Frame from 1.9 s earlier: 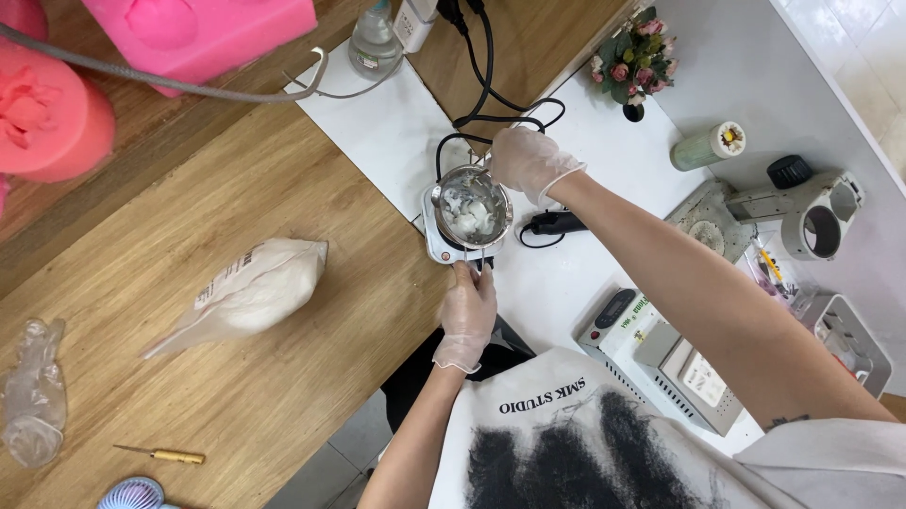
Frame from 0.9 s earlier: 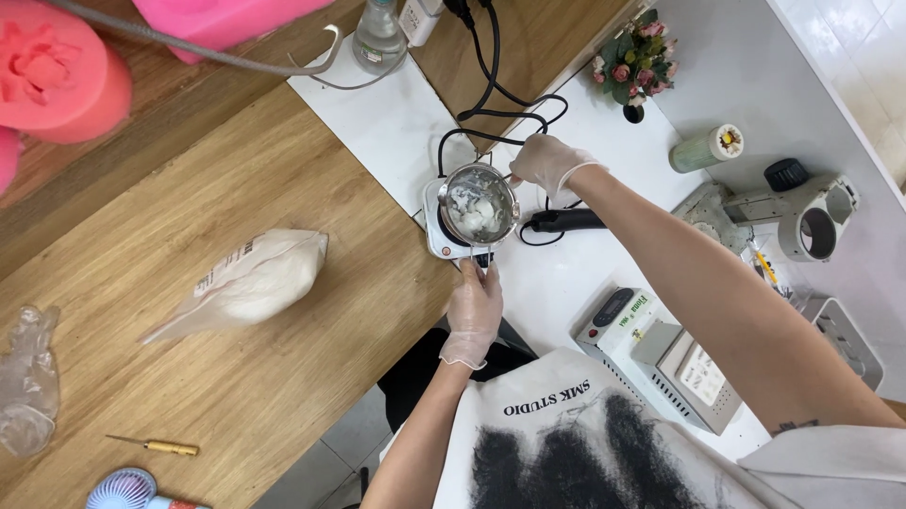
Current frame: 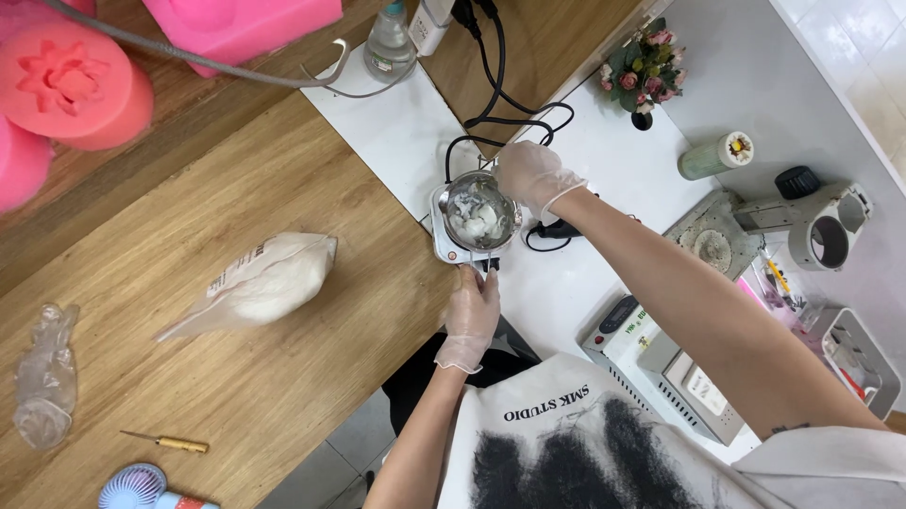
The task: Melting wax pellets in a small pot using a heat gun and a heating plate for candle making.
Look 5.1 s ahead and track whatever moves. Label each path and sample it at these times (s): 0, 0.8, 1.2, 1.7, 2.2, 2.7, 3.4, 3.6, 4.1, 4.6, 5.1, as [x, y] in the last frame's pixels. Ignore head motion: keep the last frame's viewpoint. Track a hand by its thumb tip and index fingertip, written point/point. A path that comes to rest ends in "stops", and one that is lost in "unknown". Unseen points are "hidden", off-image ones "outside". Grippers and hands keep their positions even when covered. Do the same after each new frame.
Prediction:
thin gold stirring spoon: [490, 178] [486, 184] [486, 186] [492, 184] [496, 184] [494, 188] [489, 196] [501, 194] [471, 214] [486, 217] [492, 203]
left hand: [493, 274]/[478, 276] [490, 274]/[477, 282] [492, 277]/[478, 285] [494, 280]/[479, 288] [495, 281]/[481, 290] [498, 282]/[483, 288] [496, 284]/[480, 289] [487, 283]/[468, 283] [474, 281]/[456, 282] [466, 268]/[440, 273] [469, 263]/[442, 270]
right hand: [497, 175]/[515, 183] [488, 182]/[503, 193] [494, 179]/[511, 190] [502, 183]/[519, 191] [514, 178]/[523, 183] [512, 189]/[520, 193] [495, 195]/[506, 203] [511, 195]/[519, 202] [489, 215]/[491, 210] [493, 225]/[497, 222] [493, 194]/[498, 199]

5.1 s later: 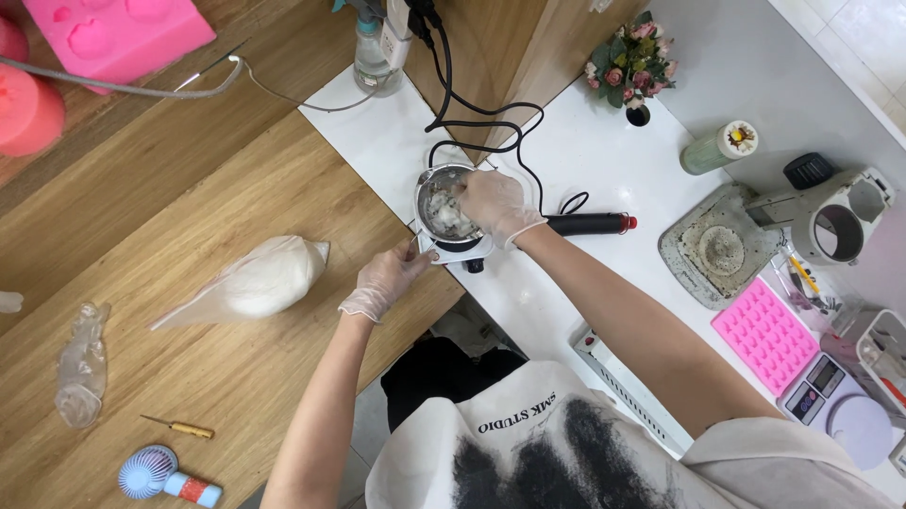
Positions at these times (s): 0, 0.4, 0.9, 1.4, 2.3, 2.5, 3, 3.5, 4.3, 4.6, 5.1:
thin gold stirring spoon: [456, 197] [455, 189] [473, 182] [465, 182] [451, 182] [440, 200] [445, 199] [445, 216] [446, 244] [478, 220] [482, 220]
left hand: [434, 255]/[413, 263] [432, 249]/[408, 252] [427, 246]/[419, 207] [425, 253]/[422, 208] [423, 255]/[417, 218] [419, 252]/[414, 215] [419, 255]/[412, 218] [418, 254]/[410, 215] [426, 275]/[414, 275] [426, 270]/[411, 276] [433, 269]/[418, 277]
right hand: [454, 187]/[464, 192] [458, 195]/[465, 193] [484, 181]/[496, 184] [460, 165]/[473, 172] [471, 186]/[476, 186] [463, 201]/[465, 203] [470, 201]/[471, 203] [466, 207]/[473, 210] [462, 252]/[462, 250] [506, 222]/[503, 222] [513, 229]/[511, 230]

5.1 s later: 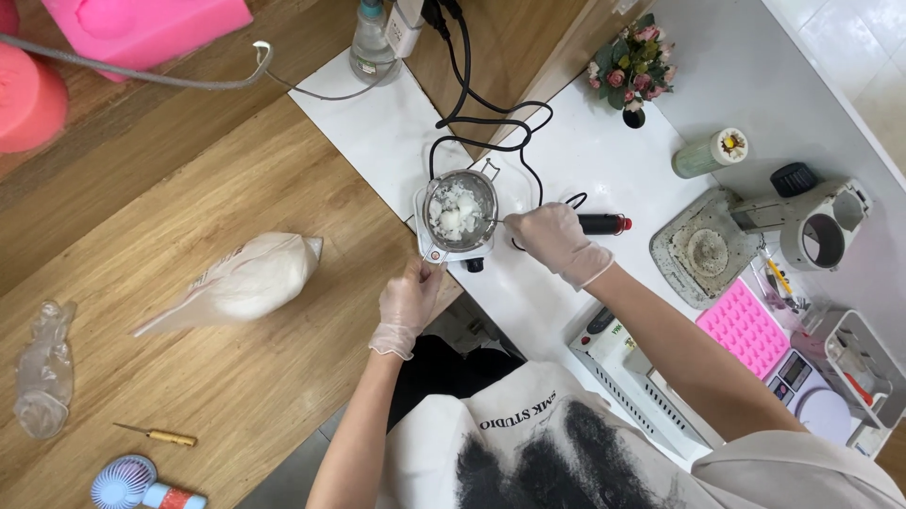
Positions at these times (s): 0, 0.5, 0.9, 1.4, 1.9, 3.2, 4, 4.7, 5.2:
thin gold stirring spoon: [493, 221] [485, 245] [494, 236] [490, 245] [499, 237] [499, 211] [515, 219] [502, 246] [503, 244]
left hand: [442, 269]/[425, 276] [450, 259]/[435, 278] [450, 261]/[434, 279] [451, 261]/[437, 285] [453, 263]/[433, 284] [453, 263]/[439, 285] [455, 266]/[441, 286] [458, 265]/[444, 283] [459, 263]/[445, 278]
right hand: [525, 231]/[522, 231] [506, 260]/[497, 241] [521, 251]/[505, 235] [520, 261]/[506, 240] [525, 249]/[517, 230] [524, 224]/[522, 210] [539, 240]/[536, 231] [514, 269]/[510, 264] [514, 265]/[510, 266]

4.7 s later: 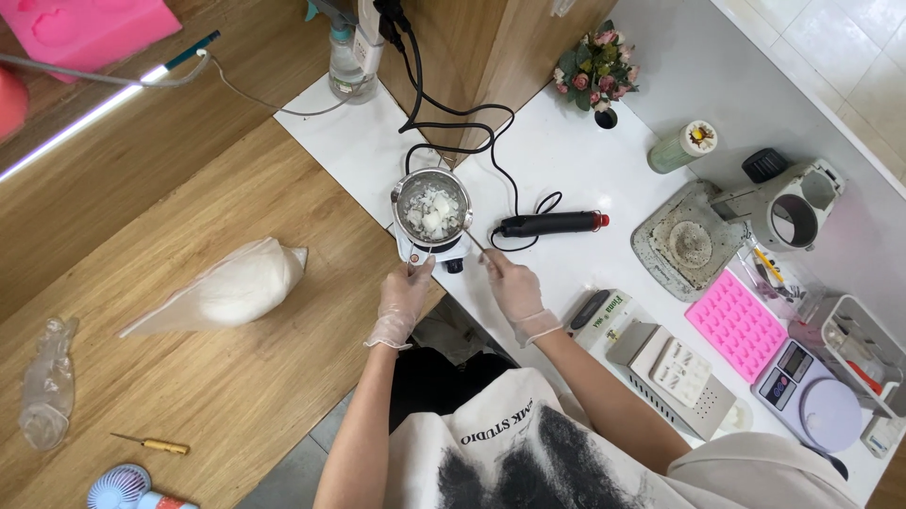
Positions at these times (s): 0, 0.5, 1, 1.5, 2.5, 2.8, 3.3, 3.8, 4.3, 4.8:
thin gold stirring spoon: [474, 240] [475, 238] [466, 223] [458, 210] [441, 219] [439, 220] [463, 212] [463, 212] [451, 218] [449, 219]
right hand: [486, 261]/[482, 256] [484, 256]/[483, 258] [509, 206]/[504, 201] [455, 274]/[461, 230] [438, 210]/[454, 204] [448, 206]/[445, 192] [457, 274]/[468, 238] [456, 273]/[458, 238] [470, 217]/[461, 215] [470, 207]/[485, 200]

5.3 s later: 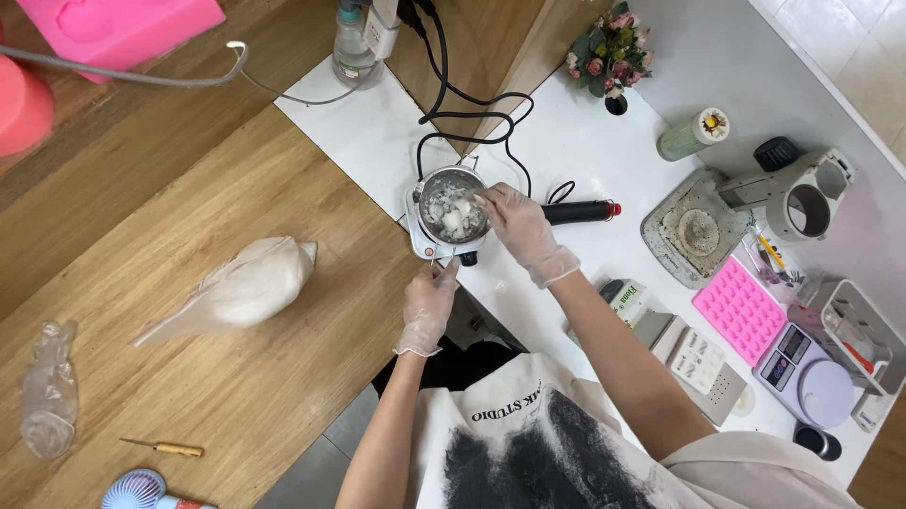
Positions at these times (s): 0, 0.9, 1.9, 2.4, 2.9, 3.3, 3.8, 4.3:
thin gold stirring spoon: [474, 202] [461, 212] [483, 206] [478, 205] [489, 222] [485, 220] [490, 210] [520, 224]
right hand: [484, 198]/[477, 196] [468, 226]/[468, 216] [483, 204]/[482, 196] [479, 205]/[481, 198] [493, 199]/[496, 200] [484, 203]/[484, 202] [492, 205]/[491, 197] [553, 212]/[551, 210]

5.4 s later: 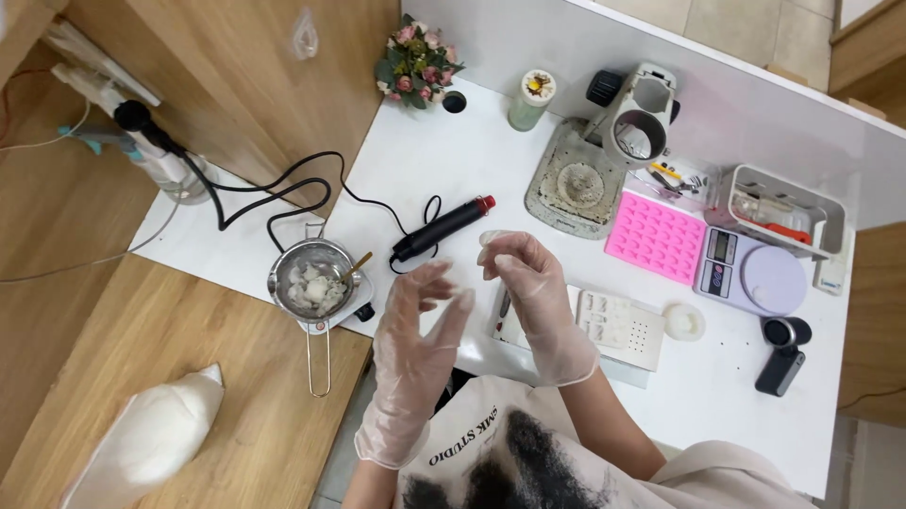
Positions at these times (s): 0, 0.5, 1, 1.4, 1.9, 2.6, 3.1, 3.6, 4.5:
black heat gun with red nozzle: [442, 228] [442, 228] [438, 238] [454, 211] [479, 202] [463, 279] [442, 242] [356, 294] [388, 318]
left hand: [469, 298]/[446, 268] [387, 259]/[399, 269] [312, 338]/[275, 314] [283, 353]/[273, 328] [470, 293]/[420, 250] [459, 277]/[497, 294] [446, 310]/[443, 292] [343, 310]/[315, 265] [375, 293]/[387, 285]
right hand: [498, 257]/[490, 247] [442, 312]/[448, 274] [445, 238]/[430, 223] [439, 214]/[433, 205] [483, 173]/[462, 176] [488, 220]/[440, 219] [514, 170]/[428, 168] [424, 194]/[326, 206] [242, 277]/[295, 292]

